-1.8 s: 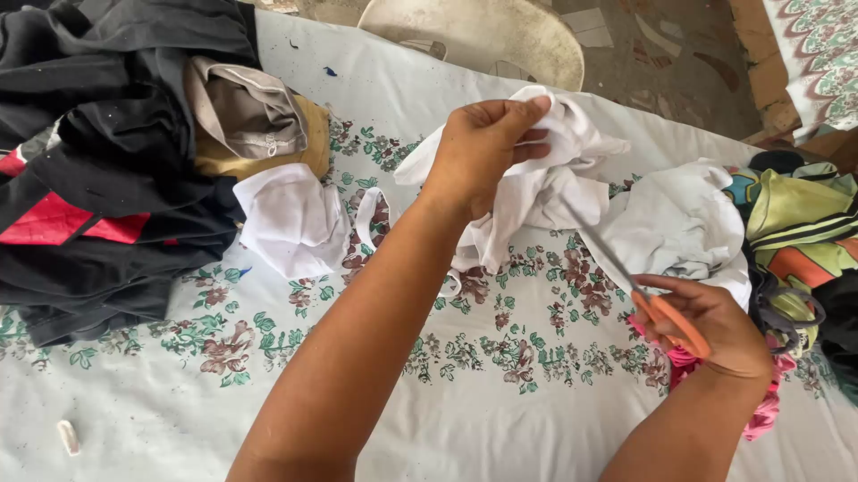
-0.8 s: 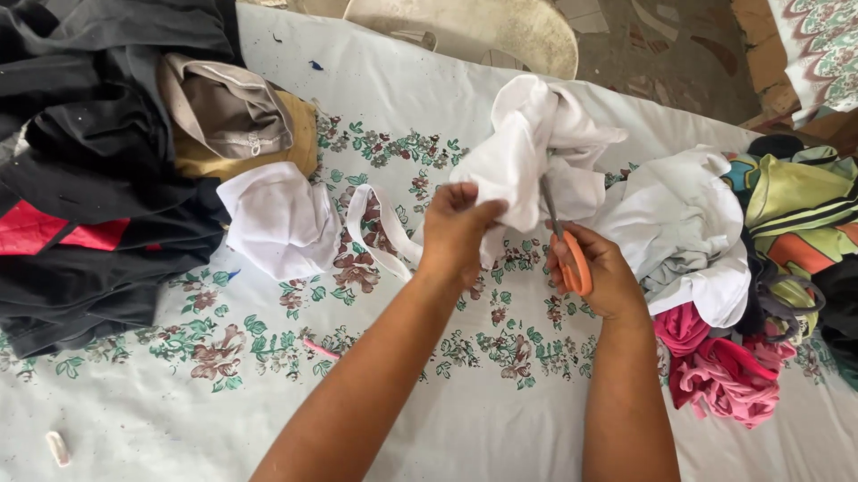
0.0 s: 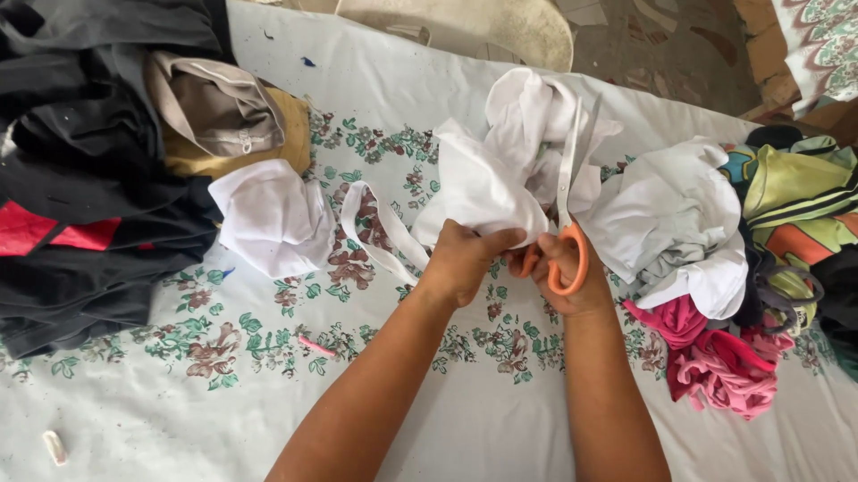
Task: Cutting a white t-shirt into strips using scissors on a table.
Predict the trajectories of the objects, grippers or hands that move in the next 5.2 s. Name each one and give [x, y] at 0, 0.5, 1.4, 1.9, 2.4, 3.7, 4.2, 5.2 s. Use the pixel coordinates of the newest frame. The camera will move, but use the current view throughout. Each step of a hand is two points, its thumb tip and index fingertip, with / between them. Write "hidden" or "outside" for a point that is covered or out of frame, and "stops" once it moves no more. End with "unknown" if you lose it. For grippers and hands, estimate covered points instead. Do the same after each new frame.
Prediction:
orange-handled scissors: [566, 217] [627, 211] [656, 225] [589, 217] [603, 204] [546, 267] [539, 266] [535, 262]
white t-shirt: [512, 167] [533, 169] [536, 171] [519, 170] [515, 168] [502, 156] [498, 159] [493, 155]
left hand: [520, 230]/[520, 230] [465, 206]/[436, 144] [461, 169]/[473, 158] [487, 212]/[499, 224] [531, 249]/[537, 227] [486, 230]/[479, 187] [488, 227]/[477, 177] [485, 226]/[477, 188]
right hand: [544, 238]/[532, 223] [588, 235]/[600, 211] [647, 223]/[644, 213] [556, 234]/[564, 211] [563, 231]/[577, 194] [551, 320]/[521, 257] [542, 289]/[519, 255] [544, 303]/[515, 262]

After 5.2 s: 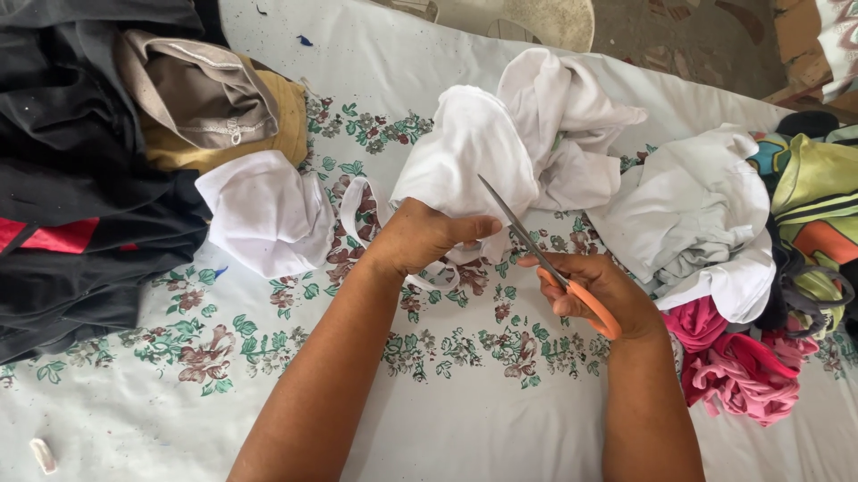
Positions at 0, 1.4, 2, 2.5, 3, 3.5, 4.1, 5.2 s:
left hand: [496, 228]/[488, 185] [450, 175]/[439, 158] [490, 221]/[480, 171] [486, 227]/[477, 177] [483, 229]/[478, 190] [488, 222]/[470, 160] [485, 223]/[471, 172] [474, 224]/[467, 180]

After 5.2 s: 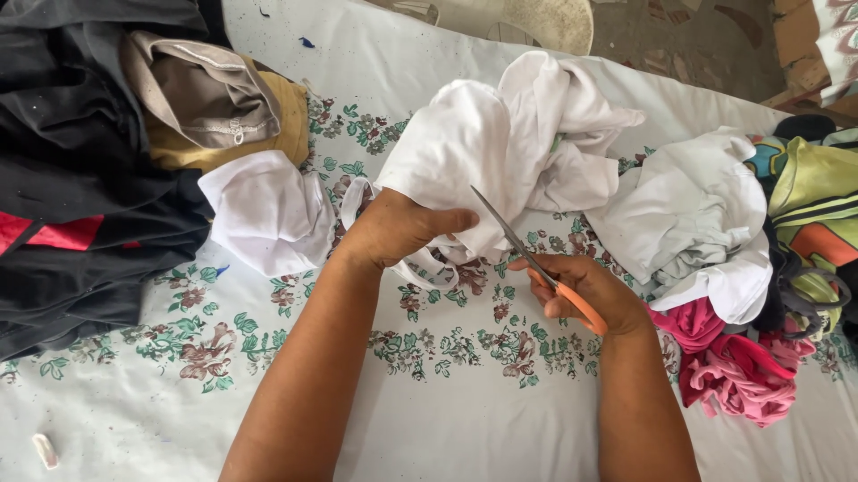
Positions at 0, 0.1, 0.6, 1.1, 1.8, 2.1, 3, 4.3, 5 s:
orange-handled scissors: [540, 269] [541, 269] [539, 271] [541, 267] [538, 269] [535, 266] [530, 267] [522, 255] [497, 260]
white t-shirt: [504, 150] [505, 150] [512, 153] [509, 152] [516, 151] stops
left hand: [472, 224]/[465, 181] [471, 224]/[464, 175] [488, 243]/[479, 196] [479, 224]/[468, 162] [477, 223]/[477, 158] [475, 223]/[474, 158] [482, 214]/[484, 137] [466, 161]/[467, 171] [457, 156]/[462, 150]
right hand: [547, 319]/[513, 267] [542, 315]/[514, 268] [541, 326]/[513, 267] [544, 287]/[520, 264] [547, 322]/[511, 267] [539, 314]/[513, 268] [533, 318]/[501, 266] [514, 295]/[500, 260] [477, 290]/[475, 265]

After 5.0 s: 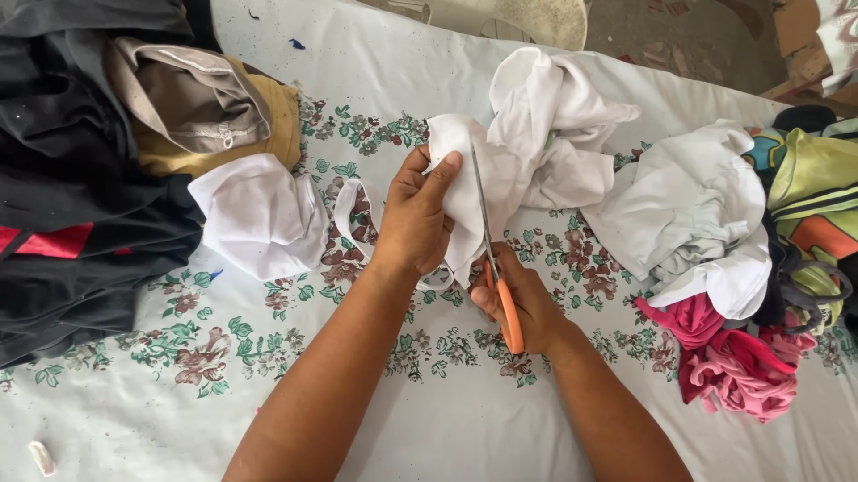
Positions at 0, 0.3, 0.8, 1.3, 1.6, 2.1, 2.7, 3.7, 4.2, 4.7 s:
orange-handled scissors: [493, 260] [492, 260] [486, 258] [498, 255] [498, 250] [486, 259] [496, 249] [501, 246] [500, 244] [517, 231]
left hand: [451, 156]/[456, 151] [450, 154]/[454, 153] [458, 157]/[457, 148] [480, 171]/[487, 162] [479, 166]/[487, 161] [461, 159]/[465, 151] [481, 171]/[489, 177] [487, 178]/[491, 187] [483, 174]/[486, 184] [469, 166]/[476, 171]
right hand: [473, 290]/[471, 265] [471, 288]/[470, 265] [466, 284]/[467, 269] [481, 283]/[471, 245] [482, 277]/[473, 250] [468, 282]/[465, 276] [476, 281]/[472, 249] [484, 279]/[477, 263] [483, 270]/[476, 235] [489, 266]/[488, 258]

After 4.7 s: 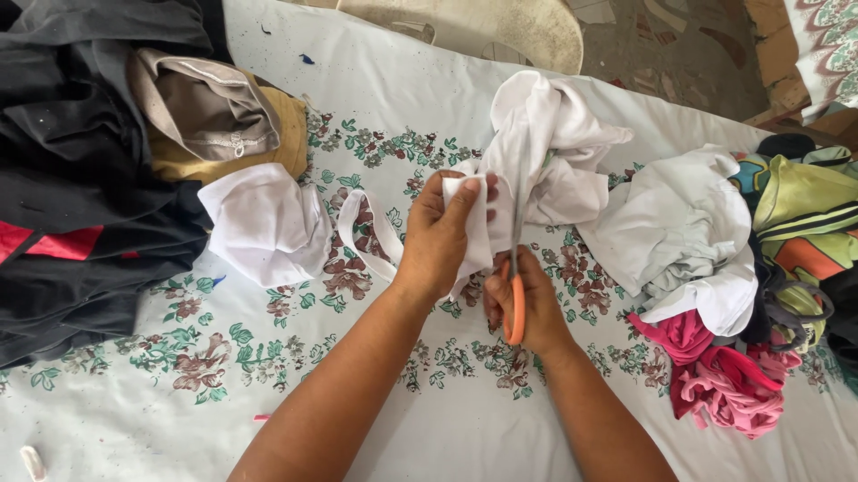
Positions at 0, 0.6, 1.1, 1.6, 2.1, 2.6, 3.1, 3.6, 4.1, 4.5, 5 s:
orange-handled scissors: [516, 245] [534, 250] [572, 236] [579, 236] [589, 238] [520, 265] [509, 266] stops
small pink stick: [264, 416] [264, 416] [291, 352] [315, 318] stops
left hand: [471, 180]/[477, 185] [440, 163]/[456, 164] [513, 276]/[506, 226] [503, 269]/[498, 264] [506, 264]/[503, 242] [454, 181]/[441, 156] [474, 199]/[457, 172] [478, 213]/[454, 172] [473, 208]/[448, 166] [472, 204]/[451, 166] [482, 209]/[461, 173]
right hand: [488, 279]/[487, 270] [476, 299]/[493, 257] [521, 269]/[542, 238] [524, 279]/[546, 234] [523, 274]/[554, 228] [545, 321]/[490, 265] [502, 321]/[483, 257] [499, 326]/[485, 255] [501, 308]/[492, 257] [501, 304]/[489, 262] [498, 314]/[485, 257]

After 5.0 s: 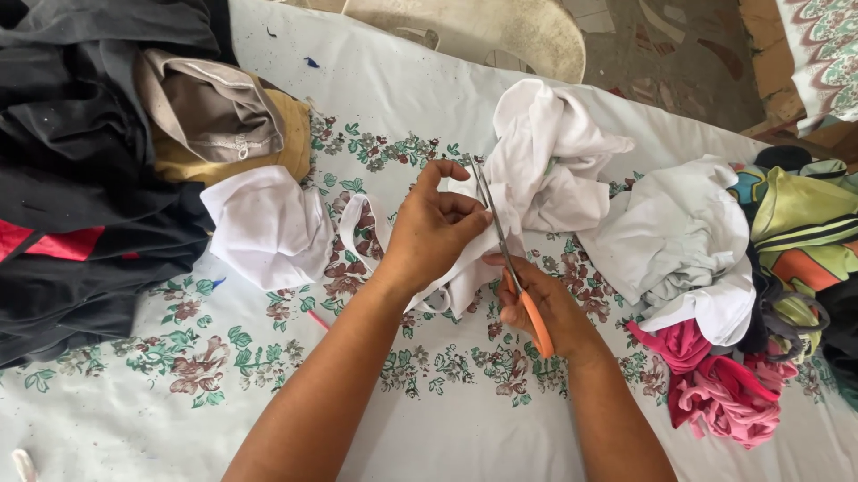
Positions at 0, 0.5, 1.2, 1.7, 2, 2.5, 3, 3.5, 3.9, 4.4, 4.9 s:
orange-handled scissors: [512, 270] [508, 269] [569, 242] [580, 241] [582, 242] [576, 242] [583, 242] [608, 240] [548, 254] [595, 249] [569, 246]
white t-shirt: [531, 178] [529, 177] [532, 178] [530, 176] [529, 177] [530, 176] [528, 177] [531, 181] [533, 185] [529, 191] [514, 189]
left hand: [486, 216]/[465, 180] [479, 211]/[456, 173] [512, 245]/[503, 229] [527, 258]/[520, 266] [515, 259]/[516, 262] [515, 259]/[514, 265] [517, 252]/[517, 260] [496, 213]/[506, 215] [506, 234]/[484, 240] [464, 224]/[434, 237] [521, 287]/[540, 244]
right hand: [501, 321]/[488, 263] [498, 307]/[485, 266] [527, 269]/[540, 242] [533, 265]/[547, 239] [533, 266]/[550, 234] [527, 270]/[547, 240] [539, 266]/[553, 237] [559, 251]/[585, 236] [524, 282]/[530, 253] [569, 284]/[568, 257] [537, 292]/[539, 249]

